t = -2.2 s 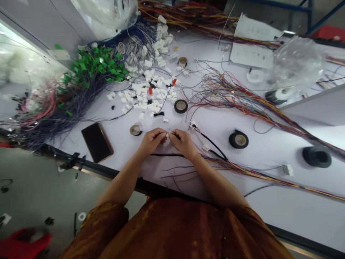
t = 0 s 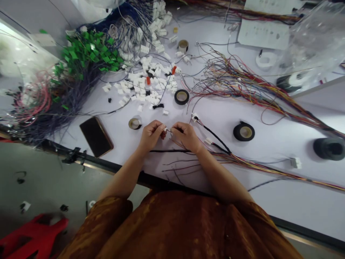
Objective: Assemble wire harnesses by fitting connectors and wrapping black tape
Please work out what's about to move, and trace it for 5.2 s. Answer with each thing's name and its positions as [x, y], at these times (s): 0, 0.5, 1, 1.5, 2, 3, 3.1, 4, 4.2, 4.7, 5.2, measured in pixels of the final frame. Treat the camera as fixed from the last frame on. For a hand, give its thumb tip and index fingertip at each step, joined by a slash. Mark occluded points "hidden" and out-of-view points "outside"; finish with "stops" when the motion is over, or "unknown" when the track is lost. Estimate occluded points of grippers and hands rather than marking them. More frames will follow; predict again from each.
multicolored wire harness with black taped branches: [231, 155] [230, 154] [235, 156] [233, 161] [232, 167] [233, 173] [232, 172] [240, 176] [238, 170] [238, 176] [234, 170]
large black tape roll: [244, 132] [244, 132] [244, 132] [191, 135] [166, 151] [177, 146] [184, 141] [191, 145] [189, 165] [193, 149] [202, 151]
small white connector: [165, 129] [168, 131] [160, 128] [156, 133] [153, 131] [164, 153] [159, 149] [155, 146] [157, 141] [186, 127] [161, 143]
left hand: [166, 125]/[164, 131] [168, 126]/[165, 132] [161, 126]/[162, 126] [153, 130]/[158, 130] [152, 129]/[157, 129] [169, 156]/[170, 151] [162, 150]/[164, 147] [189, 171]/[190, 166] [174, 144]/[175, 145] [181, 162]/[180, 159] [190, 155]/[189, 149]
right hand: [171, 129]/[172, 134] [172, 130]/[173, 134] [205, 127]/[202, 128] [196, 125]/[196, 123] [160, 161]/[163, 150] [176, 138]/[177, 141] [185, 139]/[185, 135] [195, 146]/[192, 137] [192, 174]/[195, 157] [201, 152]/[198, 143] [205, 158]/[207, 144]

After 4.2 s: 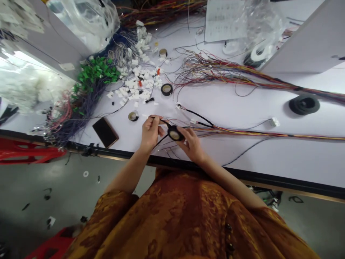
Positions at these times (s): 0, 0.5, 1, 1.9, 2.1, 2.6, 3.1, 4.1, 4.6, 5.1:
multicolored wire harness with black taped branches: [213, 128] [214, 132] [213, 132] [215, 139] [214, 137] [220, 139] [219, 140] [212, 138] [212, 137] [220, 138]
large black tape roll: [175, 133] [178, 123] [187, 126] [189, 130] [190, 135] [192, 130] [189, 130] [175, 125] [180, 125] [197, 127]
small white connector: [146, 116] [164, 99] [151, 120] [145, 123] [150, 113] [153, 105] [146, 116] [138, 142] [135, 130] [142, 116]
left hand: [158, 115]/[162, 120] [164, 127]/[167, 130] [175, 126]/[176, 125] [170, 120]/[170, 125] [175, 119]/[174, 123] [172, 131]/[172, 128] [178, 127]/[176, 129] [172, 136]/[174, 136] [169, 128]/[171, 132] [184, 124]/[183, 126]
right hand: [177, 138]/[178, 126] [183, 122]/[182, 119] [190, 129]/[190, 119] [189, 130]/[189, 118] [190, 134]/[189, 124] [192, 127]/[190, 123] [189, 126]/[187, 122] [174, 119]/[176, 114] [181, 133]/[184, 125] [196, 132]/[199, 120]

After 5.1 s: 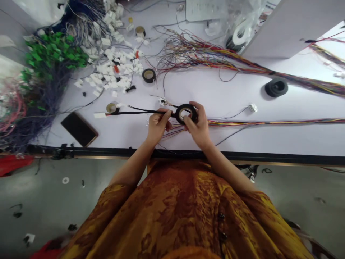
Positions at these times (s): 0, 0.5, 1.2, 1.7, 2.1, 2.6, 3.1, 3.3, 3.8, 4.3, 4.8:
multicolored wire harness with black taped branches: [209, 123] [210, 121] [206, 116] [218, 121] [225, 121] [220, 122] [225, 122] [233, 123] [228, 123] [210, 120] [210, 123]
large black tape roll: [186, 114] [177, 111] [183, 129] [177, 117] [197, 110] [188, 114] [193, 114] [199, 110] [194, 117] [199, 126] [201, 126]
small white connector: [123, 105] [146, 159] [121, 106] [155, 173] [124, 109] [135, 158] [129, 141] [149, 173] [145, 163] [131, 143] [137, 145]
left hand: [172, 111]/[171, 114] [179, 128]/[180, 128] [169, 112]/[167, 117] [182, 131]/[183, 131] [185, 113]/[181, 113] [194, 125]/[191, 125] [198, 123]/[195, 123] [193, 120]/[189, 121] [201, 130]/[201, 128] [194, 111]/[189, 115] [201, 127]/[201, 126]
right hand: [185, 119]/[187, 106] [177, 107]/[179, 101] [236, 75]/[228, 83] [182, 110]/[184, 107] [198, 111]/[197, 101] [190, 108]/[190, 103] [193, 114]/[195, 107] [203, 109]/[203, 103] [193, 119]/[194, 116] [205, 137]/[203, 125] [211, 121]/[206, 123]

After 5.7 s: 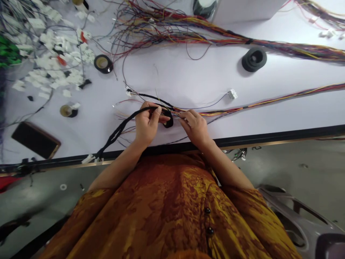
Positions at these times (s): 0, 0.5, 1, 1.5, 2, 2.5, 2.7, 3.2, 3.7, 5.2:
multicolored wire harness with black taped branches: [178, 112] [178, 111] [176, 109] [175, 110] [176, 112] [171, 114] [172, 111] [174, 109] [173, 105] [170, 105]
large black tape roll: [168, 119] [168, 118] [166, 117] [169, 118] [159, 116] [173, 103] [179, 98] [181, 95] [178, 92] hidden
small white connector: [92, 157] [90, 158] [85, 161] [96, 154] [125, 188] [125, 180] [118, 165] [113, 156] [104, 156] [101, 127]
left hand: [163, 107]/[158, 110] [162, 106]/[158, 109] [158, 106]/[153, 109] [165, 117]/[166, 115] [168, 131]/[174, 127] [166, 122]/[168, 121] [158, 110]/[158, 112] [165, 102]/[164, 105] [166, 100]/[164, 104] [171, 102]/[168, 105]
right hand: [180, 117]/[177, 117] [180, 114]/[178, 117] [221, 107]/[225, 121] [295, 95]/[289, 94] [161, 119]/[155, 113] unknown

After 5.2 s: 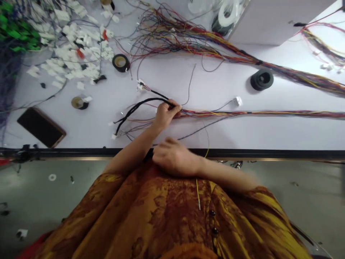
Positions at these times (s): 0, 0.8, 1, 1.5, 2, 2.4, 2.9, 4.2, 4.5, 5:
multicolored wire harness with black taped branches: [181, 112] [178, 117] [181, 117] [188, 113] [184, 116] [184, 117] [187, 116] [184, 115] stops
small white connector: [112, 124] [109, 134] [113, 119] [115, 104] [117, 90] stops
left hand: [182, 109]/[177, 112] [174, 109]/[174, 114] [165, 104]/[167, 107] [124, 116]/[128, 115] [118, 138]/[121, 135] [117, 139]/[119, 141] [140, 134]/[144, 127] [143, 102]/[148, 107] [169, 93]/[167, 97] [167, 98]/[164, 98]
right hand: [168, 138]/[168, 141] [177, 114]/[176, 116] [177, 112]/[176, 116] [176, 105]/[179, 109] [179, 122]/[180, 123] [182, 129]/[182, 126] [194, 121]/[191, 120] [179, 109]/[174, 105] [179, 108]/[178, 103] [177, 107]/[178, 105]

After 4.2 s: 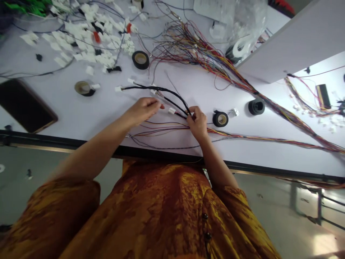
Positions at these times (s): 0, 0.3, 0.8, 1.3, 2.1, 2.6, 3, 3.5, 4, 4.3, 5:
multicolored wire harness with black taped branches: [192, 122] [194, 122] [192, 122] [193, 121] [191, 116] [191, 116] [191, 116] [191, 113] [190, 117] stops
green connector with thin wire: hidden hidden hidden hidden hidden hidden [23, 1] outside hidden [128, 61] [135, 90]
left hand: [160, 103]/[163, 109] [187, 101]/[183, 103] [185, 105]/[182, 104] [165, 98]/[160, 103] [61, 51]/[66, 53] outside [26, 4]/outside outside outside [124, 50]/[123, 57] [133, 85]/[135, 91]
right hand: [190, 116]/[186, 112] [191, 116]/[191, 111] [190, 115]/[191, 113] [182, 111]/[184, 107] [132, 96]/[134, 101] [137, 95]/[134, 100] [140, 93]/[139, 96] [139, 93]/[143, 98] [139, 92]/[143, 95] [138, 89]/[143, 96] [144, 92]/[144, 97]

